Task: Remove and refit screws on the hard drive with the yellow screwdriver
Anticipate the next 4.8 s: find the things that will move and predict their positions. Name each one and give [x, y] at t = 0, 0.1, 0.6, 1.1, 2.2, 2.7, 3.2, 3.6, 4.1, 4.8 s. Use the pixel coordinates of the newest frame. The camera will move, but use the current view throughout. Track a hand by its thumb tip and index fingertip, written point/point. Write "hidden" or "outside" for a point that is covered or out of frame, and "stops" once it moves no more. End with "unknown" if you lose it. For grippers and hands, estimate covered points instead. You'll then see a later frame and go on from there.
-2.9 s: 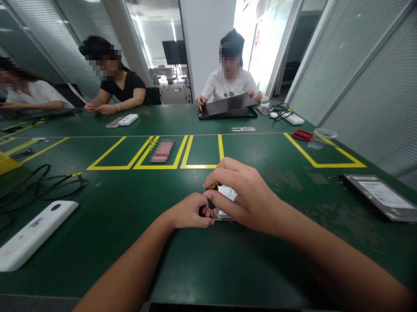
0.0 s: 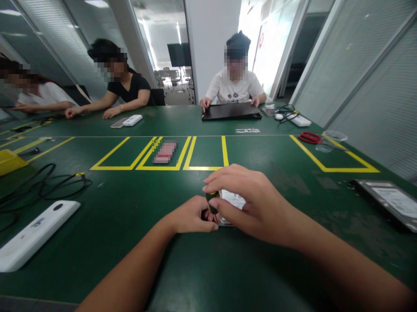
yellow and black screwdriver: [212, 203] [213, 201] [214, 203] [217, 200] [214, 203] [231, 191] [300, 165] [286, 159] [275, 177] [265, 177]
right hand: [216, 203]/[207, 196] [212, 205]/[208, 198] [220, 201]/[211, 196] [215, 202]/[216, 198] [211, 220]/[216, 209] [227, 208]/[228, 194] [280, 183]/[279, 160] [281, 177]/[267, 152] [274, 182]/[265, 173] [261, 193]/[257, 182]

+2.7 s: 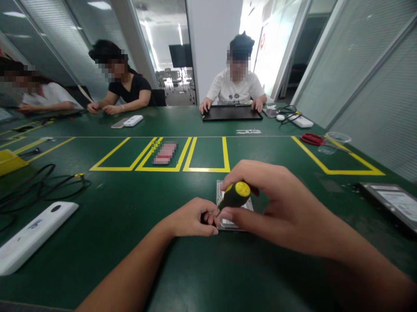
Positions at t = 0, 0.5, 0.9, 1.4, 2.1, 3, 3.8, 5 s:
yellow and black screwdriver: [231, 198] hidden hidden [279, 182] [268, 180] [267, 179] [263, 179] [263, 179]
left hand: [217, 233]/[219, 224] [221, 218]/[216, 219] [223, 218]/[217, 218] [222, 219]/[218, 219] [224, 212]/[218, 214] [244, 208]/[245, 203] stops
right hand: [227, 214]/[228, 199] [284, 190]/[284, 165] [286, 182]/[270, 156] [277, 185]/[267, 176] [263, 195]/[258, 184] [262, 195]/[256, 184] [327, 185]/[329, 190] [318, 176]/[317, 180]

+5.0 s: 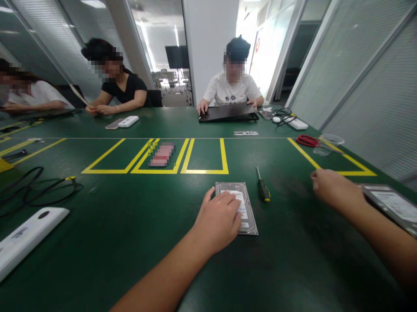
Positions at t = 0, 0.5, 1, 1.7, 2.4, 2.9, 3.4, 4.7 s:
yellow and black screwdriver: [263, 187] [263, 187] [263, 187] [263, 187] [264, 185] [268, 176] stops
left hand: [241, 213]/[245, 205] [244, 208]/[244, 201] [249, 216]/[256, 210] [239, 205]/[242, 206] [275, 245]/[275, 247] [259, 227]/[264, 227] [259, 231]/[258, 234] [260, 232]/[258, 234]
right hand: [314, 177]/[313, 181] [250, 194]/[249, 201] [248, 208]/[251, 216] [262, 195]/[259, 190] [260, 193]/[261, 186] [274, 179]/[271, 175] [279, 179]/[274, 173] [275, 182]/[274, 175]

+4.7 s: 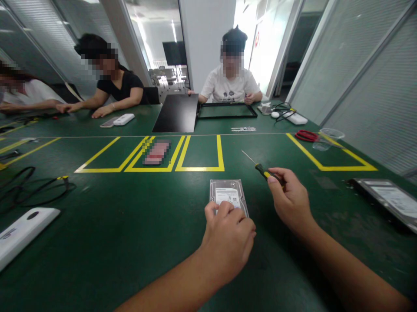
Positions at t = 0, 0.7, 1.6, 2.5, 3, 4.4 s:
yellow and black screwdriver: [263, 171] [248, 170] [214, 169] [206, 169] stops
right hand: [270, 178]/[269, 171] [255, 159]/[252, 154] [215, 165]/[218, 157] [201, 169]/[206, 163] [211, 162]/[206, 155] [213, 163]/[207, 158]

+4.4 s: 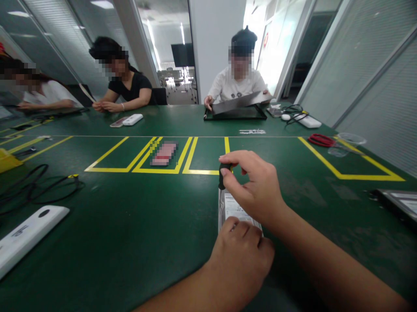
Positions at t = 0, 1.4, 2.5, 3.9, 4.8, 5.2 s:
yellow and black screwdriver: [222, 179] [223, 179] [223, 178] [306, 221] [303, 228] [303, 236]
right hand: [227, 170]/[221, 163] [222, 172]/[218, 161] [218, 180]/[220, 171] [310, 215]/[303, 201] [300, 232]/[317, 199] [302, 247]/[312, 225]

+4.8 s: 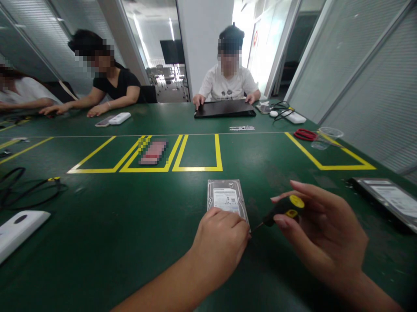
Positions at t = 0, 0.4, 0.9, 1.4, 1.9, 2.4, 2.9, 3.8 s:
yellow and black screwdriver: [279, 213] [276, 220] [264, 215] [266, 213] [270, 215] [262, 207] [243, 190] [248, 186]
silver hard drive with white label: [226, 203] [226, 203] [226, 203] [226, 203] [227, 201] [223, 197] [218, 188] [218, 188]
left hand: [248, 234]/[247, 234] [249, 234]/[245, 235] [250, 234]/[246, 235] [247, 238]/[246, 235] [247, 239]/[247, 227] [240, 227]/[244, 219] [234, 215]/[239, 208] [235, 214]/[238, 206]
right hand: [278, 218]/[290, 185] [277, 230]/[282, 208] [270, 220]/[265, 211] [273, 203]/[270, 193] [277, 210]/[278, 197] [264, 203]/[269, 190] [245, 183]/[240, 182] [253, 174]/[248, 167]

